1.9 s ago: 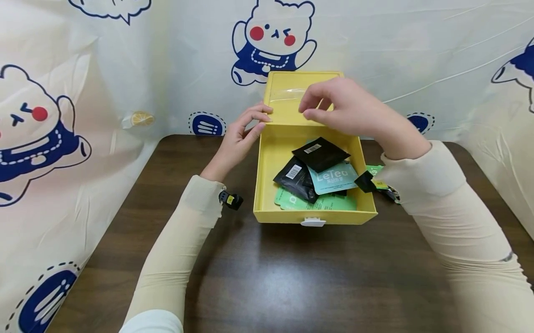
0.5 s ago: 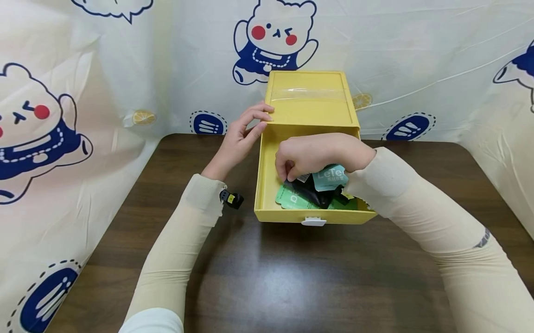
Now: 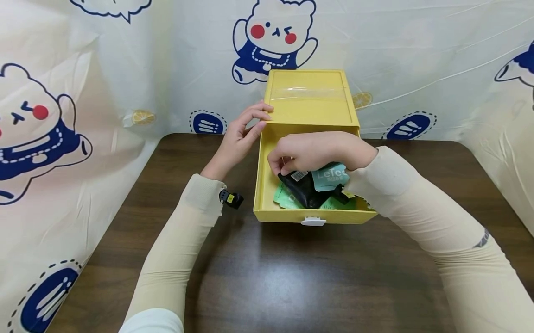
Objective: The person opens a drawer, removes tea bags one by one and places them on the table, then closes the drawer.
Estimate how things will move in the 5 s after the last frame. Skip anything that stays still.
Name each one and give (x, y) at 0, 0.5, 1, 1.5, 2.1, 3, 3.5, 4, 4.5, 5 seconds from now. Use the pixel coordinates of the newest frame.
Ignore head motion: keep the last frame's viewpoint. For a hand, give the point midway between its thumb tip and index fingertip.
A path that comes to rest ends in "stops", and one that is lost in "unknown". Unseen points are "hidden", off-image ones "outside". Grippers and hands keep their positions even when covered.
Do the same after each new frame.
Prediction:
black tea bag with barcode: (303, 187) (297, 180) (299, 156) (348, 136) (394, 119) (403, 163) (401, 171) (399, 178) stops
right hand: (273, 175) (269, 161) (283, 128) (339, 105) (402, 94) (411, 151) unknown

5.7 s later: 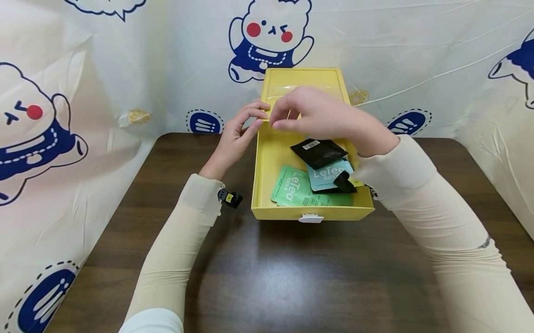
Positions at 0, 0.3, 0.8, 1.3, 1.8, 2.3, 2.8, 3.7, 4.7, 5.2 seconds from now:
green LeTea tea bag: (305, 191) (305, 191) (304, 191) (304, 191) (303, 191) (294, 181) (281, 155) (364, 114) (380, 156) (386, 172)
right hand: (266, 126) (258, 155) (267, 176) (273, 176) (269, 173) (265, 152) (273, 116) (371, 80) unknown

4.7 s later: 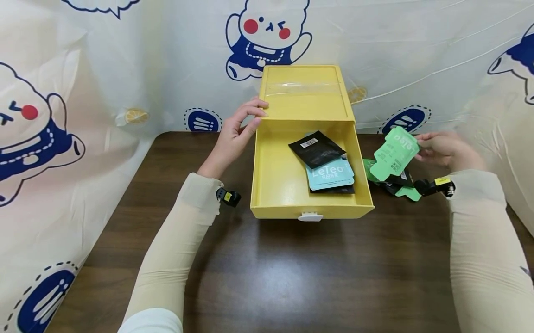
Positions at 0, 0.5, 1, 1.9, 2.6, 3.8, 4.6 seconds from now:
green LeTea tea bag: (380, 158) (385, 170) stops
black tea bag with barcode: (317, 149) (317, 149) (317, 149) (317, 149) (317, 149) (316, 159) (317, 171)

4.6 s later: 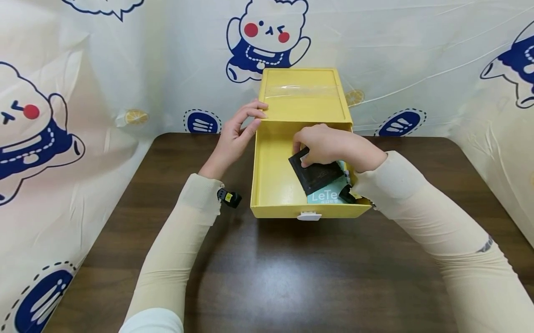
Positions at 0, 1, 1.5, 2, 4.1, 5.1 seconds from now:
black tea bag with barcode: (316, 171) (318, 169) (327, 157) (368, 133) (405, 179) (405, 179)
right hand: (292, 160) (294, 145) (308, 130) (355, 106) (400, 143) (316, 98)

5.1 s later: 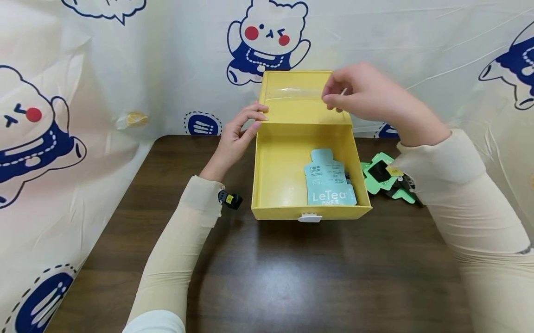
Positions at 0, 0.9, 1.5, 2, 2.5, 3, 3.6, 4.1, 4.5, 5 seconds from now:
light blue LeTea tea bag: (329, 181) (329, 181) (328, 182) (327, 181) (329, 179) (343, 154) (394, 127) (407, 172) (402, 189) (395, 217)
right hand: (316, 100) (292, 152) (300, 155) (316, 150) (319, 143) (337, 111) (405, 90) (415, 148) (408, 174) (407, 172)

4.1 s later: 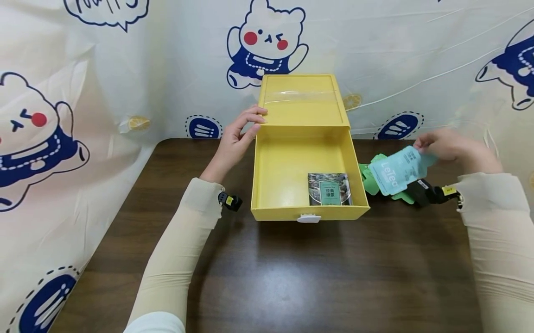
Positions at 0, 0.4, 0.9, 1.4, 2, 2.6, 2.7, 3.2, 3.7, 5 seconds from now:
light blue LeTea tea bag: (400, 170) (395, 187) (388, 213) stops
dark patterned tea bag with green label: (330, 190) (330, 190) (330, 190) (330, 190) (330, 190) (330, 190) (330, 190) (330, 190) (328, 188) (339, 155)
right hand: (413, 149) (407, 174) (406, 173) (379, 125) (312, 109) (293, 156) (294, 161) (304, 171) (304, 173) (326, 123)

